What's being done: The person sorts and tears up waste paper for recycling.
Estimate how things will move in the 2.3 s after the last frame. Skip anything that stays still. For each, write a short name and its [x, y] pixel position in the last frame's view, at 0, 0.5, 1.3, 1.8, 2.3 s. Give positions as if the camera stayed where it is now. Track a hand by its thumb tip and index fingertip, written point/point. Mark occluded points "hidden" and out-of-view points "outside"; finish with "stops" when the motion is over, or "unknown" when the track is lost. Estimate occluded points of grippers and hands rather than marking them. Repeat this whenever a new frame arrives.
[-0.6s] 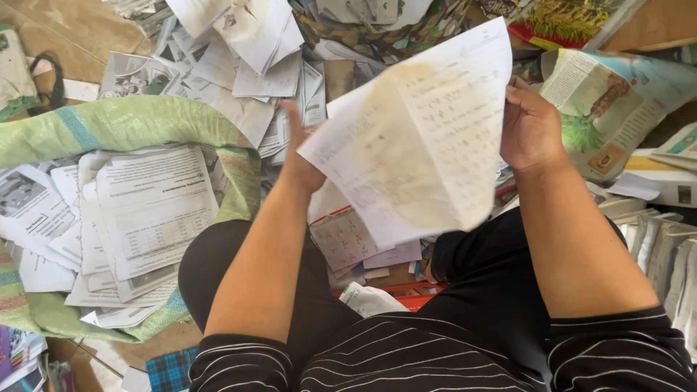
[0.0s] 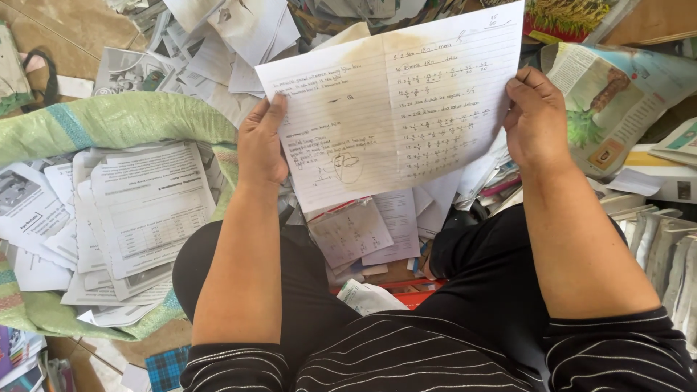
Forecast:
left hand: [278, 98]/[289, 92] [274, 96]/[286, 89] [266, 98]/[271, 84] [393, 149]/[381, 125] [378, 148]/[381, 135]
right hand: [515, 82]/[506, 79] [502, 86]/[497, 82] [496, 92]/[500, 89] [406, 144]/[405, 142] [387, 159]/[390, 148]

